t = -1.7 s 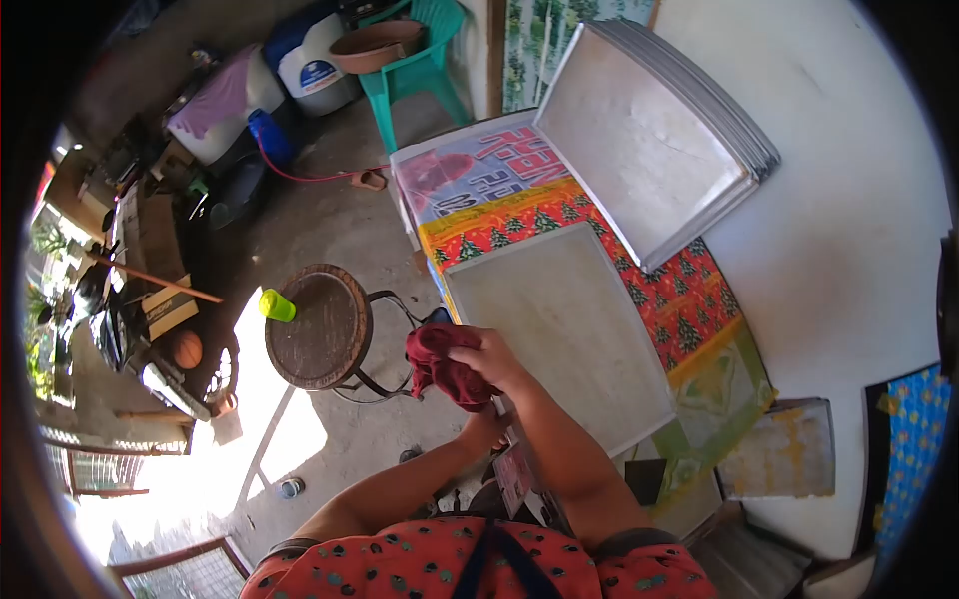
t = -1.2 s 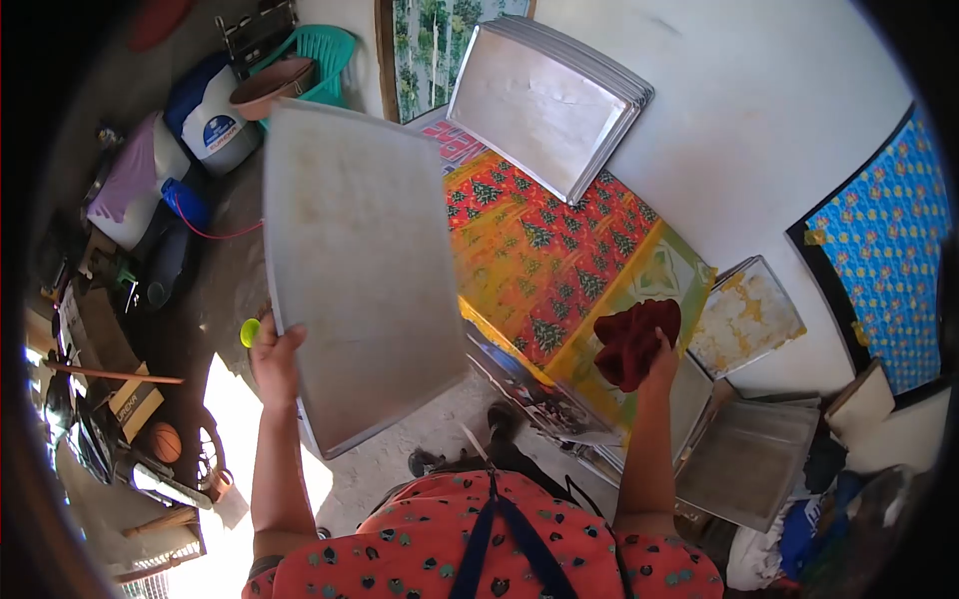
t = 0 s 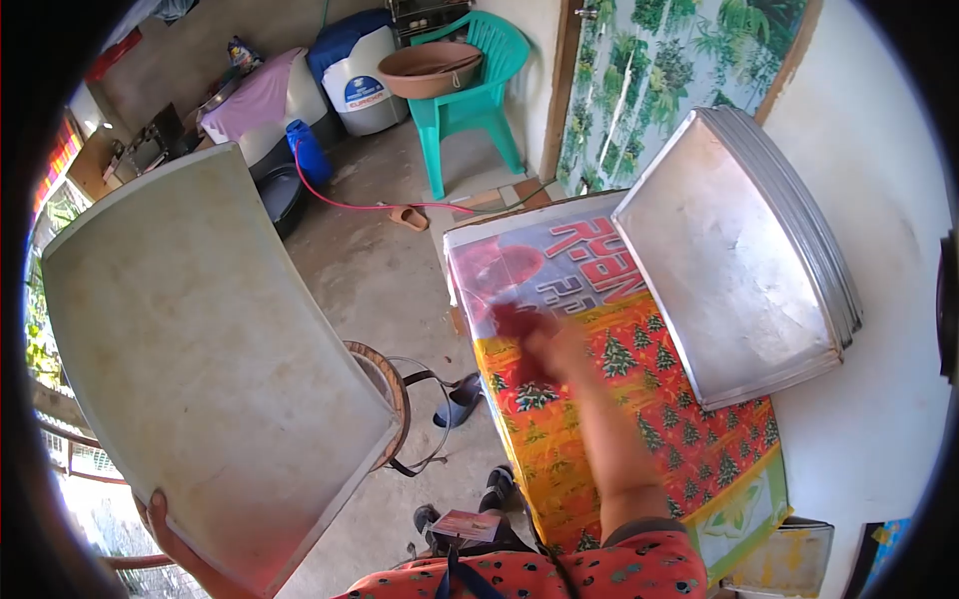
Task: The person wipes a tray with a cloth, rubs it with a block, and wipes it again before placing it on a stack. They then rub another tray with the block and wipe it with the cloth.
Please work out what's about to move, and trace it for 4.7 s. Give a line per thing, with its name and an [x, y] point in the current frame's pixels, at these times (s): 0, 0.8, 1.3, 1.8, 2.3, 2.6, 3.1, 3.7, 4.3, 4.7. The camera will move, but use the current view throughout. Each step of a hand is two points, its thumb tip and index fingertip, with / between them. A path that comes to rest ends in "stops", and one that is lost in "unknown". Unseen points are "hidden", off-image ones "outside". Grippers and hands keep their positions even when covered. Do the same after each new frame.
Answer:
metal baking tray: [210, 367] [244, 403] [258, 460] [292, 542] outside outside outside [440, 576] outside outside
dark red cloth: [527, 338] [489, 466] [480, 586] [762, 536] outside outside outside outside outside [497, 590]
left hand: [150, 495]/[142, 461] [168, 481]/[159, 447] [182, 513]/[171, 478] outside/[192, 567] outside outside unknown
right hand: [528, 339]/[517, 317] [507, 482]/[503, 461] [485, 597]/[485, 578] [769, 531]/[783, 532] outside/[519, 598] outside/[605, 592] outside outside outside [451, 583]/[475, 552]

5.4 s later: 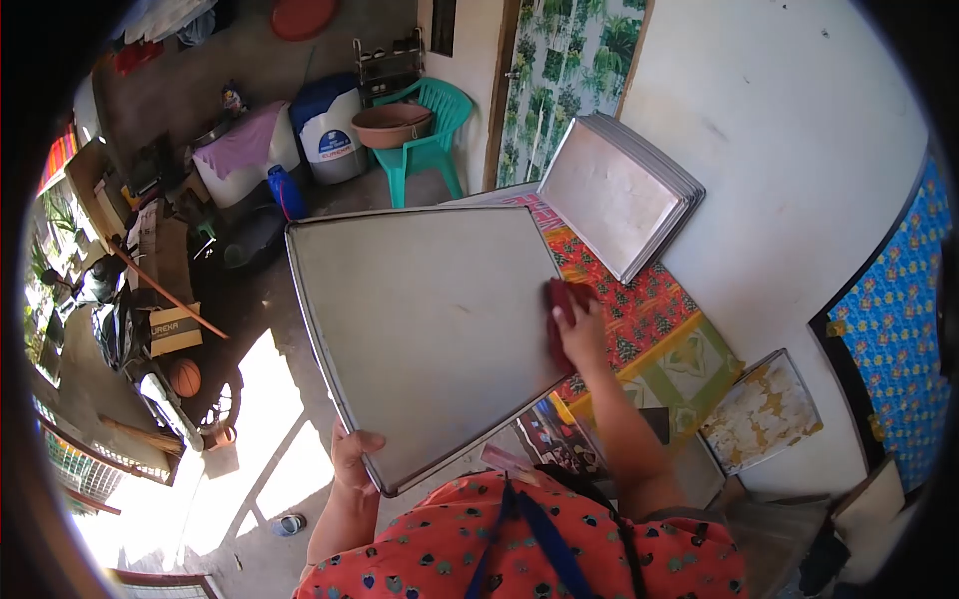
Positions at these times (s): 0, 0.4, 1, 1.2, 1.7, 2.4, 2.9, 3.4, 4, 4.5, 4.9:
metal baking tray: [432, 326] [449, 291] [380, 283] [366, 292] [426, 324] [494, 364] [545, 288] [597, 202] [611, 186] [615, 206] [611, 212]
dark red cloth: [566, 322] [511, 337] [484, 354] [608, 333] [577, 406] [675, 356] [664, 376] [675, 296] [645, 257] [610, 287] [624, 308]
left hand: [378, 442]/[379, 399] [379, 409]/[383, 362] [300, 392]/[313, 358] [279, 410]/[291, 369] [297, 368]/[314, 360] [376, 280]/[385, 289] [432, 207]/[434, 220] [517, 116]/[523, 126] [568, 126]/[565, 125] [554, 175]/[545, 171] [557, 193]/[541, 189]
right hand: [556, 312]/[569, 290] [510, 348]/[518, 315] [494, 400]/[476, 372] [599, 318]/[604, 303] [572, 373]/[585, 335] [646, 365]/[655, 345] [670, 327]/[675, 319] [680, 257]/[695, 253] [665, 230]/[682, 239] [638, 264]/[653, 276] [657, 285]/[664, 294]

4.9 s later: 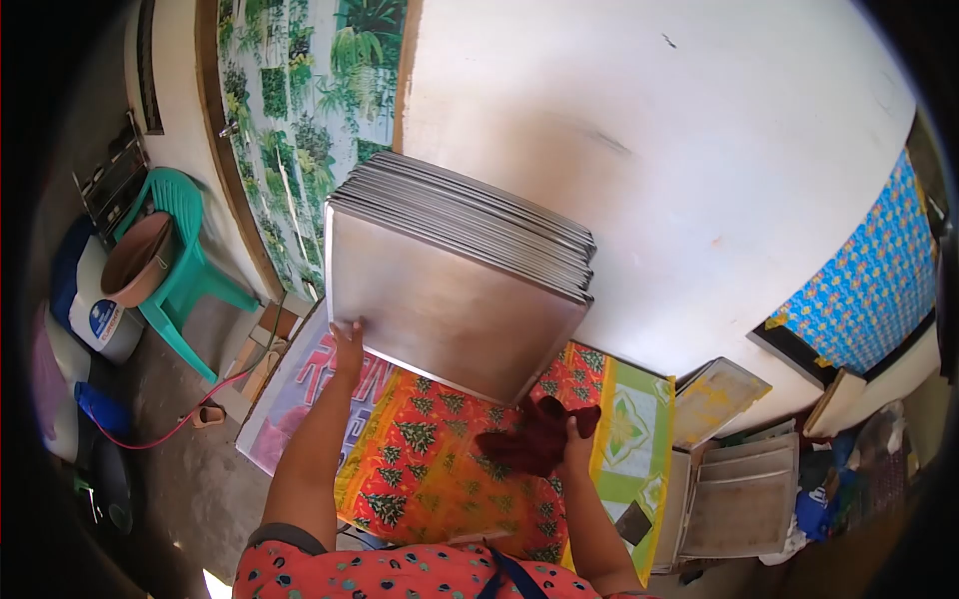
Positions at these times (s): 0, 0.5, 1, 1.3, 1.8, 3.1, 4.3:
dark red cloth: [535, 437] [615, 432] stops
metal baking tray: [673, 506] [673, 506] [673, 506] [673, 506] [673, 506] [673, 506] [755, 519]
left hand: [359, 324]/[333, 321] [493, 555]/[490, 546] outside outside outside outside outside
right hand: [575, 417]/[584, 412] [661, 424]/[657, 418] [663, 504]/[669, 494] [647, 555]/[662, 536] [646, 569]/[653, 558] [672, 543]/[670, 544] [785, 528]/[787, 525]

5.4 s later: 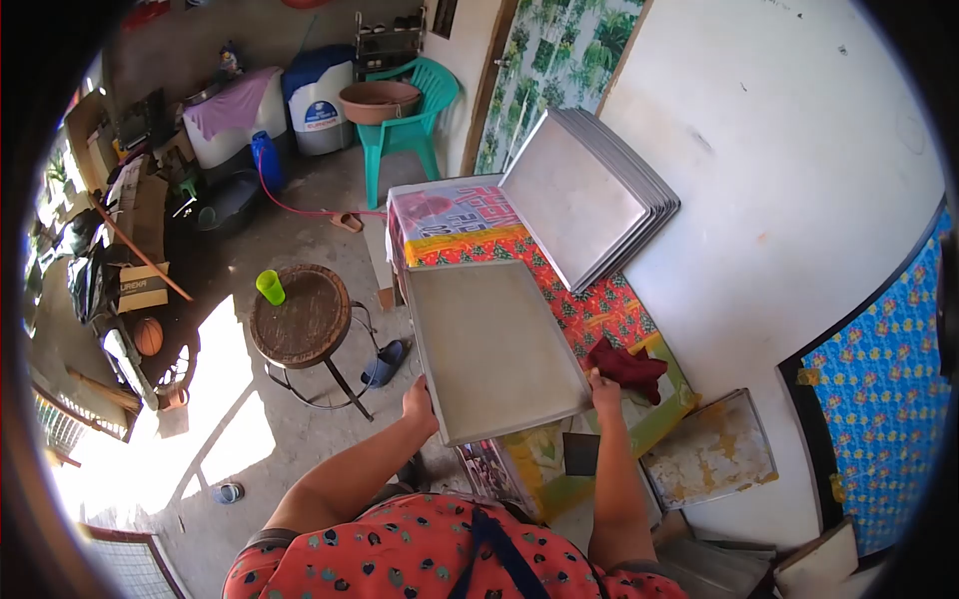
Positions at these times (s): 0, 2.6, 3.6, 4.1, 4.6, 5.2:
metal baking tray: [491, 347] [502, 329] stops
left hand: [424, 372]/[443, 373] [324, 357]/[385, 327] [391, 436]/[386, 435] [348, 459]/[341, 460] [302, 455]/[294, 449] [371, 479]/[366, 476]
right hand: [589, 370]/[592, 379] [627, 392]/[661, 395] [628, 460]/[656, 451] [595, 452]/[615, 441] [572, 463]/[605, 462] [564, 467]/[596, 462]

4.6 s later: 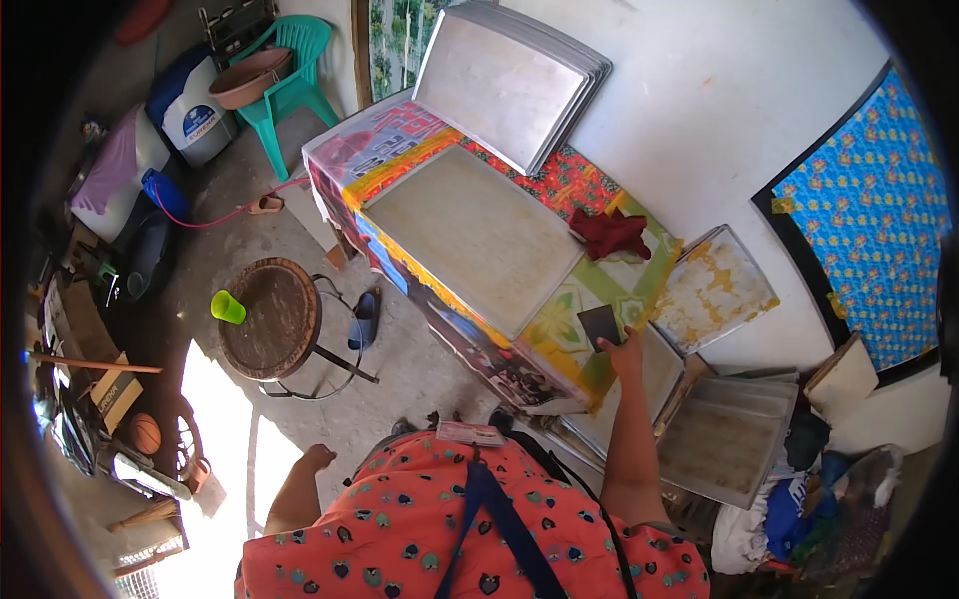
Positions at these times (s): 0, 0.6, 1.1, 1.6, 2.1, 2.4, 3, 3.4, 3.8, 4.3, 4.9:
dark square sanding block: [599, 326] [590, 327] [570, 308] [465, 333] [448, 348] [442, 347] [432, 336] [438, 313] [455, 315] [530, 306] [537, 318]
left hand: [341, 455]/[331, 454] [416, 442]/[409, 440] [397, 406]/[392, 405] [426, 326]/[416, 316] [421, 323]/[423, 327] [416, 328]/[418, 334] [405, 352]/[408, 357] [381, 413]/[378, 416] [338, 385]/[331, 375] [355, 386]/[343, 366] [499, 371]/[506, 341]
right hand: [598, 340]/[626, 328] [590, 347]/[616, 331] [585, 312]/[586, 309] [479, 335]/[484, 333] [458, 346]/[464, 338] [454, 346]/[458, 342] [441, 332]/[445, 331] [450, 312]/[456, 311] [461, 304]/[463, 304] [545, 299]/[538, 294] [553, 335]/[530, 322]

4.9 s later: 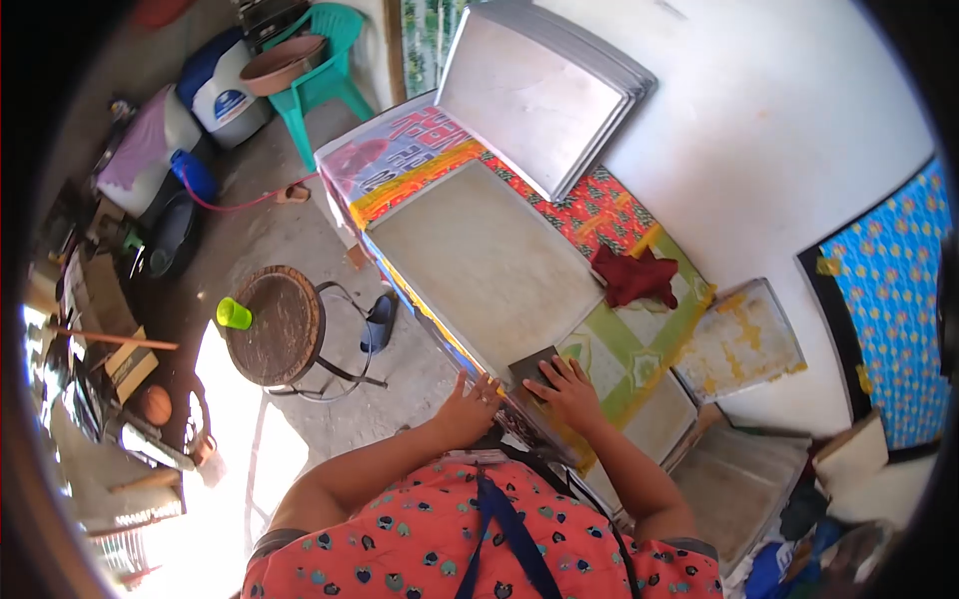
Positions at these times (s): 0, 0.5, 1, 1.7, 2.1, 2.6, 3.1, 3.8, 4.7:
dark square sanding block: [536, 373] [462, 299] [439, 266] [407, 242] [536, 352] [523, 299] [541, 306] [495, 286] [559, 298]
left hand: [488, 422]/[500, 393] [494, 427]/[491, 405] [496, 430]/[492, 409] [482, 414]/[481, 401] [481, 412]/[485, 394] [512, 422]/[521, 393] [515, 429]/[521, 394] stops
right hand: [550, 395]/[526, 380] [480, 315]/[454, 308] [460, 280]/[434, 275] [427, 254]/[400, 247] [559, 365]/[531, 357] [543, 315]/[517, 306] [565, 319]/[535, 313] [521, 302]/[490, 295] [581, 314]/[554, 305]

